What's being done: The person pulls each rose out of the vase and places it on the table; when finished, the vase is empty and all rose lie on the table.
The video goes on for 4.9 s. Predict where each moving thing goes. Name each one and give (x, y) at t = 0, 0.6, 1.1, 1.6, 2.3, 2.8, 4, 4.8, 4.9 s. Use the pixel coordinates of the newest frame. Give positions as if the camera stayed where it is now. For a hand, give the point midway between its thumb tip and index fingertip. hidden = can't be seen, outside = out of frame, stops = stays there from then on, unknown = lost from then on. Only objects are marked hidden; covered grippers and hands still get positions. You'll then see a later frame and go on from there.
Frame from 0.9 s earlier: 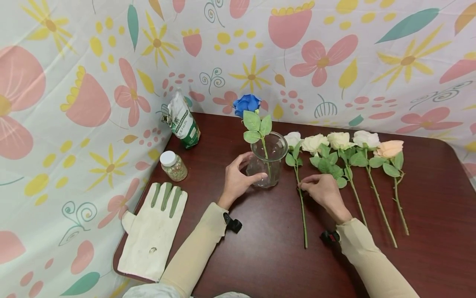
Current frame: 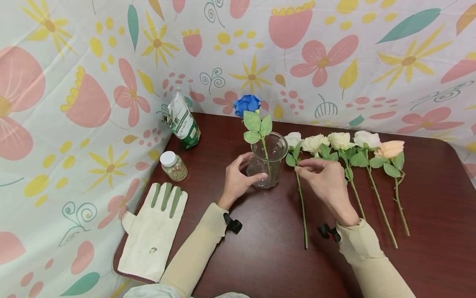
blue rose: (260, 129) (260, 129) (260, 129) (259, 130) (257, 131) (259, 130) (277, 120) (292, 112) (294, 111)
right hand: (304, 166) (289, 148) (276, 141) (271, 139) (271, 138) (274, 137) (290, 128) (301, 121) (303, 120)

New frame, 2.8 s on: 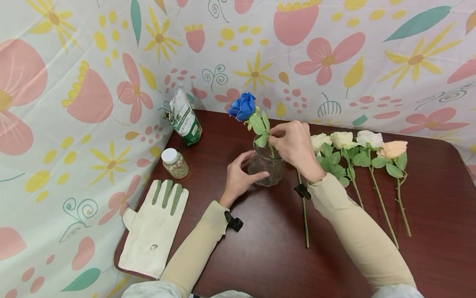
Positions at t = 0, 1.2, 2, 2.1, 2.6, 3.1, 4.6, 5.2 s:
blue rose: (262, 128) (280, 118) (296, 111) (298, 110) (315, 106) (344, 100) (425, 133) (423, 152)
right hand: (277, 136) (294, 127) (305, 120) (307, 119) (324, 120) (353, 109) (431, 140) (433, 158)

